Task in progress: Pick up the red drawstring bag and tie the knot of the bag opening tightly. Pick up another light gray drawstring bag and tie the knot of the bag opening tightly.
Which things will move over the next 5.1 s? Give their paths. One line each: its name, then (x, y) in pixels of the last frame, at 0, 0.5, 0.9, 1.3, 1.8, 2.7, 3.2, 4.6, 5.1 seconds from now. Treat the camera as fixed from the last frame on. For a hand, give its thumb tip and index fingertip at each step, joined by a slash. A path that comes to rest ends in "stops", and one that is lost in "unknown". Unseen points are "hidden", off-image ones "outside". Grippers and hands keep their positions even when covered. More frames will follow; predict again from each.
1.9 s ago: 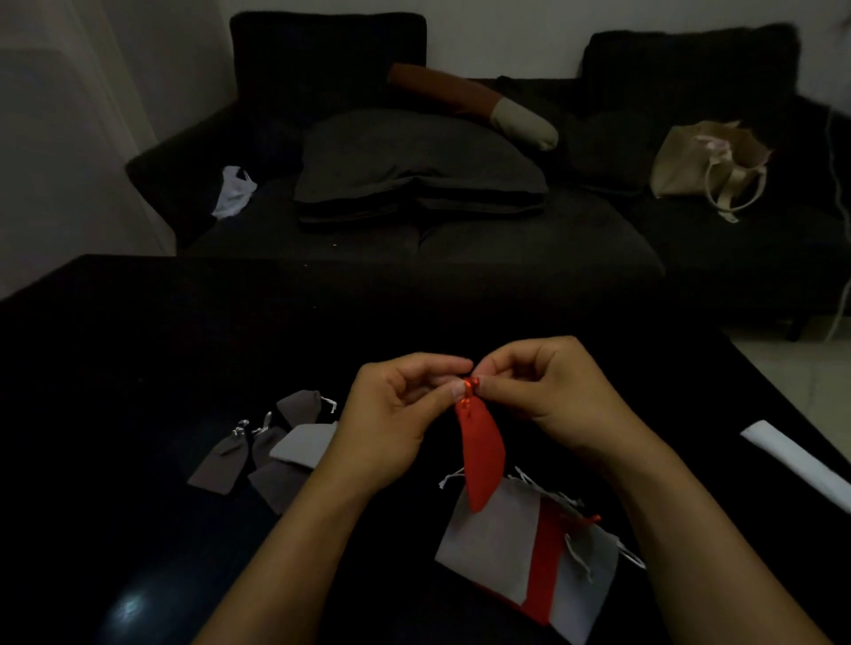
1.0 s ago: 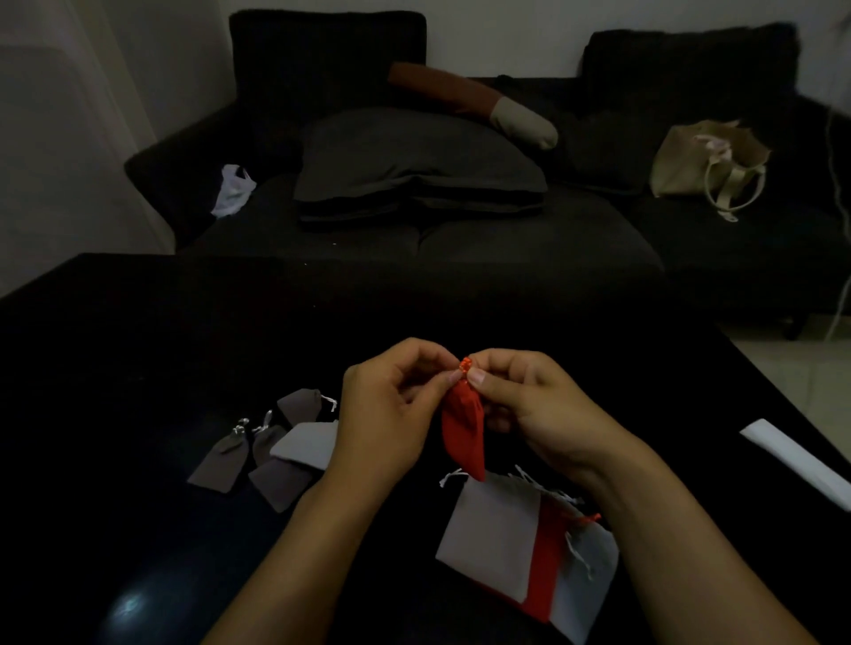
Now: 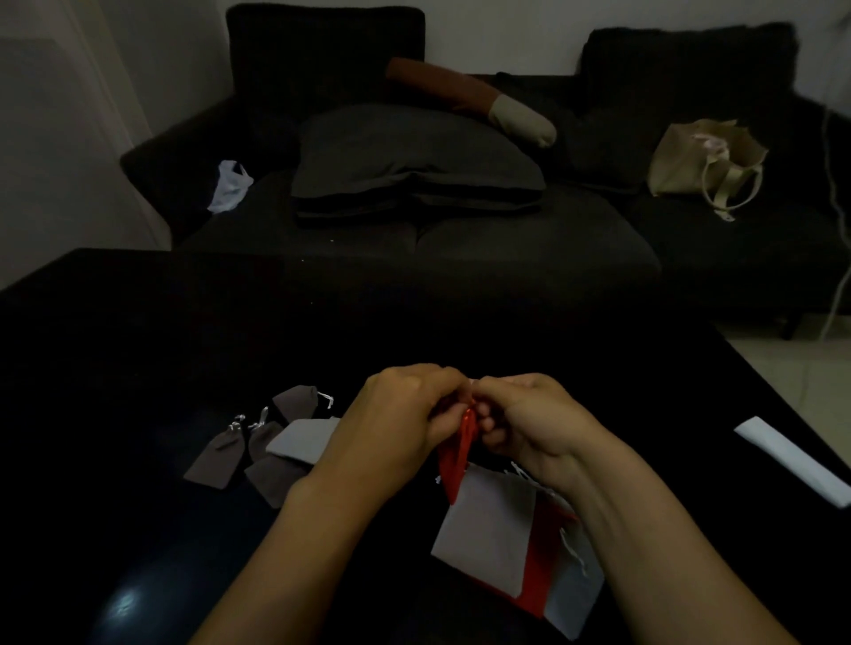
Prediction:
red drawstring bag: (456, 452) (462, 452) (466, 404) (454, 404) (456, 429) (382, 451) (328, 467) stops
light gray drawstring bag: (488, 528) (488, 528) (488, 528) (488, 528) (488, 528) (480, 424) (477, 375) (463, 403) (467, 438)
left hand: (471, 408)/(474, 397) (470, 399)/(473, 398) (441, 353)/(447, 361) (438, 352)/(454, 347) (461, 393)/(450, 371) (467, 379)/(469, 360) (417, 308)/(454, 330) (406, 301)/(436, 308) (457, 328)/(490, 345)
right hand: (463, 386)/(474, 406) (464, 391)/(466, 397) (480, 338)/(485, 367) (474, 338)/(461, 365) (473, 353)/(462, 385) (496, 365)/(484, 327) (530, 315)/(521, 339) (509, 310)/(497, 312) (506, 315)/(489, 320)

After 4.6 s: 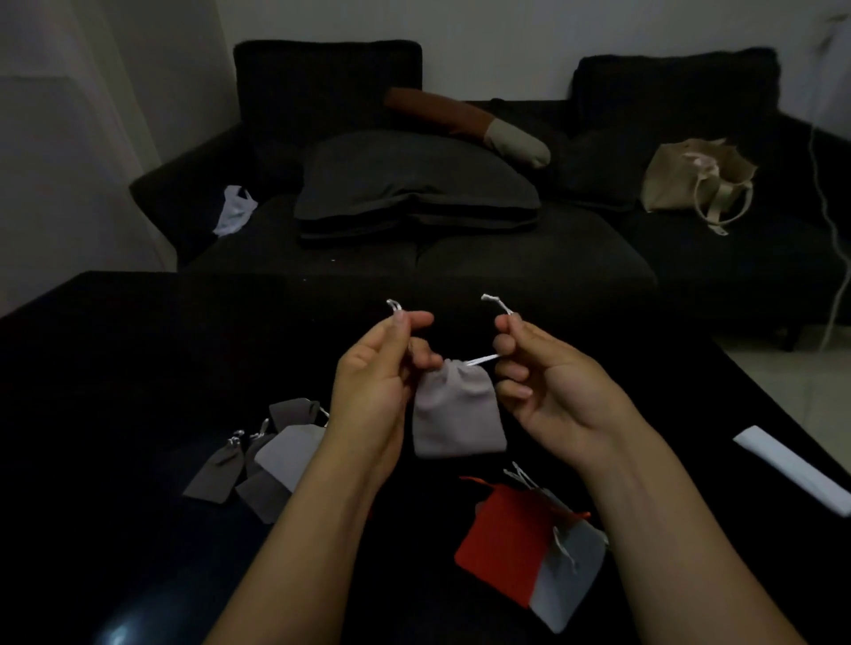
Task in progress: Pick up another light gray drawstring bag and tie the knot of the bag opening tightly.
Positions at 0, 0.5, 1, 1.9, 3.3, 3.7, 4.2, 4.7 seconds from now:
light gray drawstring bag: (457, 411) (462, 445) (498, 471) (482, 471) (462, 421) (464, 442) (488, 433) (475, 449)
left hand: (402, 314)/(431, 320) (452, 340)/(484, 355) (495, 366)/(510, 394) (454, 363)/(482, 368) (456, 353)/(470, 356) (446, 340)/(468, 357) (461, 355)/(473, 353) (452, 367)/(461, 350)
right hand: (502, 321)/(490, 323) (498, 326)/(483, 330) (486, 337)/(465, 354) (464, 390)/(455, 392) (466, 376)/(467, 396) (474, 383)/(467, 383) (489, 381)/(464, 377) (465, 376)/(456, 348)

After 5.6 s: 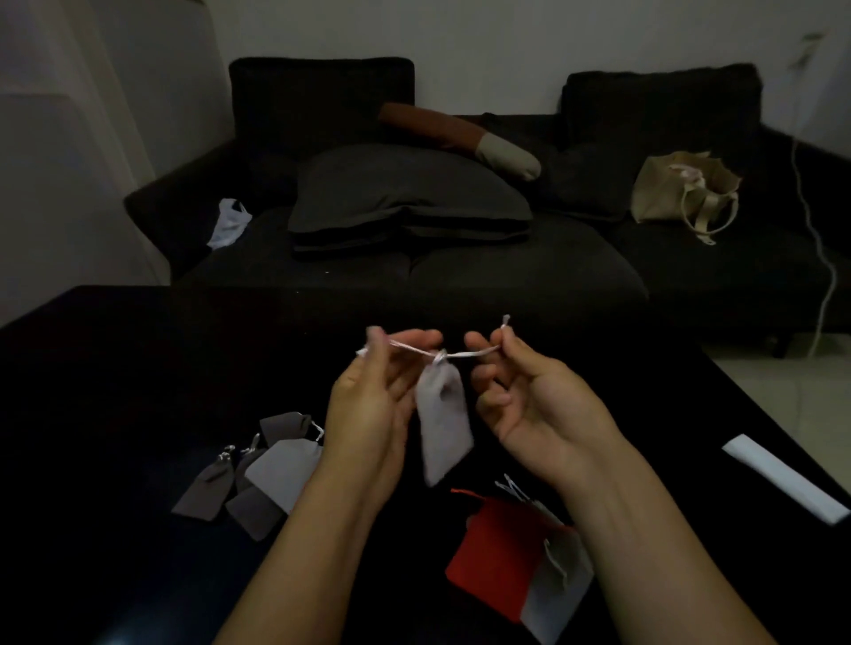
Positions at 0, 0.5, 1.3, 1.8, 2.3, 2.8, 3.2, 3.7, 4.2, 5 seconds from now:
light gray drawstring bag: (443, 416) (456, 401) (472, 426) (454, 459) (451, 463) (445, 480) (430, 486) (449, 466) (480, 482) (463, 448)
left hand: (380, 330)/(422, 340) (354, 333)/(374, 366) (448, 407)/(448, 409) (461, 375)/(475, 395) (451, 398)/(464, 397) (450, 401)/(465, 401) (449, 409)/(468, 413) (447, 392)/(449, 375) (467, 417)/(469, 365) (450, 380)/(456, 373)
right hand: (496, 334)/(490, 335) (515, 330)/(509, 336) (467, 391)/(488, 425) (470, 401)/(476, 415) (459, 399)/(455, 389) (455, 409)/(457, 406) (474, 425)/(480, 422) (504, 417)/(498, 409) (474, 393)/(465, 383) (457, 388)/(452, 388)

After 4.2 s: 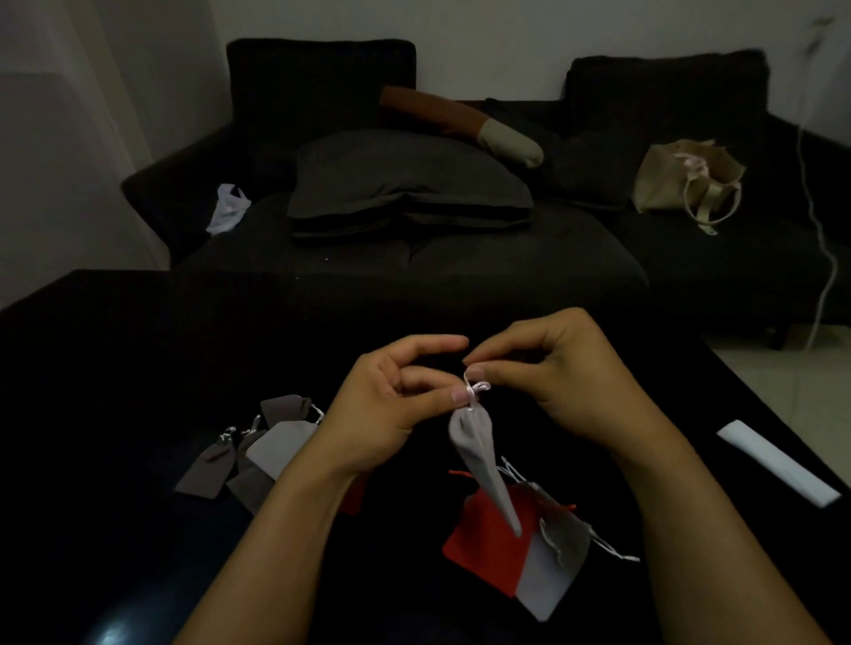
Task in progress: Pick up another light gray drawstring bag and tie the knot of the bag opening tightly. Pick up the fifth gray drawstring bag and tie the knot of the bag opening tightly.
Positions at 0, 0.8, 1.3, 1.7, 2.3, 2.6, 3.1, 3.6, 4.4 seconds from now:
light gray drawstring bag: (479, 456) (459, 423) (475, 428) (487, 465) (475, 424) (477, 417) (371, 460) (309, 463) (309, 463)
red drawstring bag: (492, 539) (492, 539) (492, 539) (492, 539) (492, 539) (492, 539) (496, 538) (485, 515) (498, 458)
left hand: (467, 396)/(468, 346) (449, 361)/(456, 354) (450, 374)/(465, 356) (471, 412)/(477, 404) (447, 373)/(448, 387) (445, 367)/(451, 380) (373, 412)/(357, 386) (476, 434)/(447, 389) (484, 472)/(483, 428)
right hand: (473, 374)/(465, 364) (456, 368)/(452, 369) (464, 363)/(456, 391) (460, 386)/(475, 416) (485, 362)/(491, 389) (488, 356)/(493, 386) (489, 494)/(497, 459) (494, 475)/(493, 461) (512, 413)/(512, 420)

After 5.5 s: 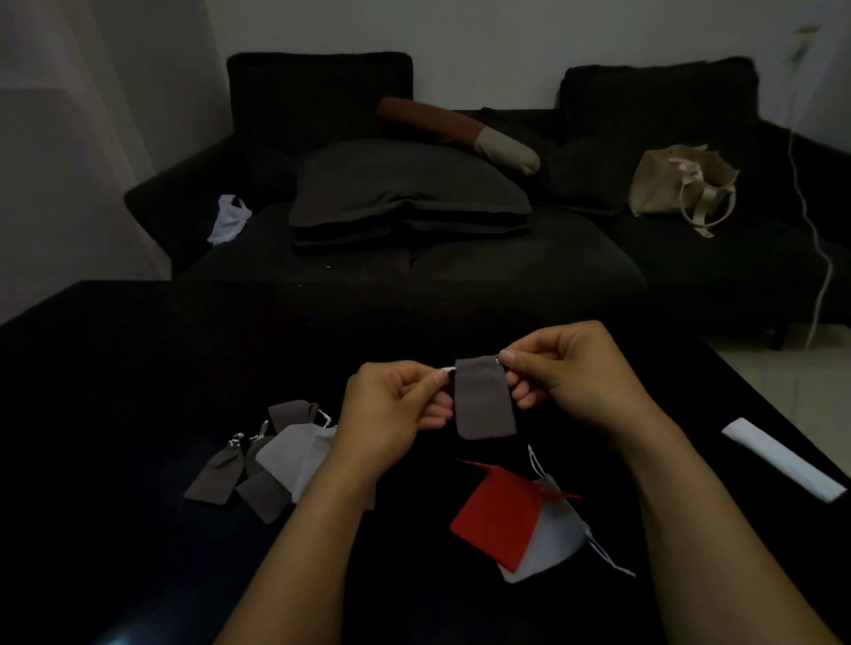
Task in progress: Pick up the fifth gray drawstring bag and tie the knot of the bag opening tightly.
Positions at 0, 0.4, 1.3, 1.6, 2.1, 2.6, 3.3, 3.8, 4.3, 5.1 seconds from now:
small dark gray drawstring bag: (484, 398) (474, 340) (475, 400) (454, 389) (467, 401) (457, 438) (462, 454) (453, 422) (463, 424) (481, 418)
left hand: (440, 373)/(453, 386) (377, 323)/(403, 347) (405, 316)/(422, 334) (438, 327)/(436, 298) (442, 331)/(472, 328) (470, 354)/(489, 368) (475, 362)/(493, 394) (453, 354)/(474, 359) (463, 372)/(464, 356) (459, 365)/(463, 352)
right hand: (506, 357)/(500, 365) (516, 336)/(501, 326) (499, 299)/(517, 341) (466, 335)/(456, 314) (473, 330)/(456, 330) (473, 346)/(460, 351) (477, 361)/(471, 360) (461, 383)/(457, 359) (468, 384)/(472, 393) (465, 362)/(456, 342)

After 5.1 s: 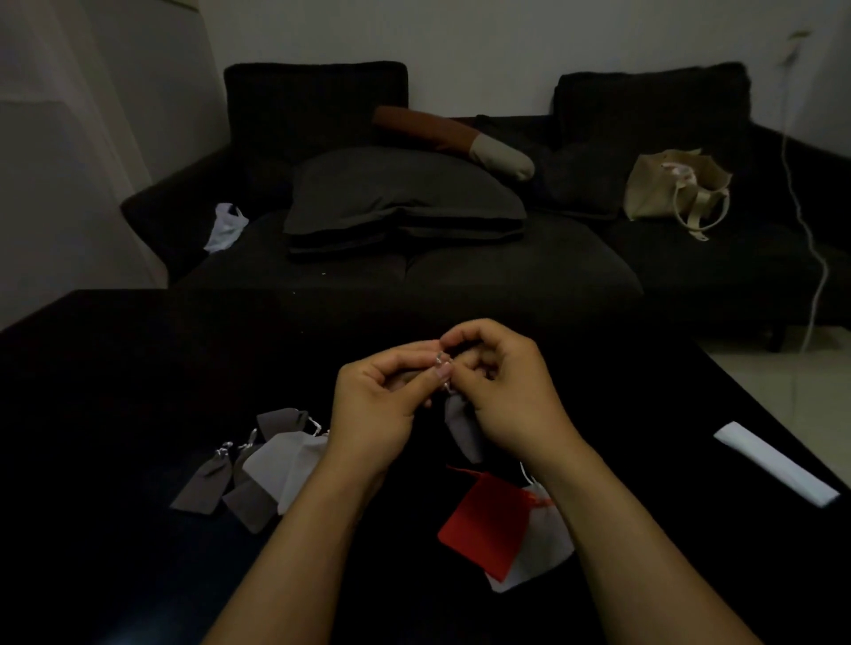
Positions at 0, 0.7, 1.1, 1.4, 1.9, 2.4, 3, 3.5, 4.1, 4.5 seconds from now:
small dark gray drawstring bag: (461, 426) (445, 370) (445, 393) (452, 388) (458, 402) (470, 412) (446, 399) (431, 442) (429, 440) (439, 424)
left hand: (444, 371)/(447, 359) (380, 316)/(397, 323) (384, 318)/(403, 335) (394, 324)/(420, 336) (439, 391)/(442, 359) (446, 384)/(450, 390) (435, 359)/(456, 353) (446, 396)/(461, 397) (439, 393)/(455, 393) (440, 377)/(442, 346)
right hand: (450, 368)/(441, 348) (504, 305)/(497, 314) (500, 304)/(496, 327) (473, 321)/(456, 341) (461, 375)/(460, 391) (469, 369)/(472, 384) (468, 362)/(462, 369) (456, 402)/(453, 396) (453, 393)/(464, 402) (485, 394)/(470, 385)

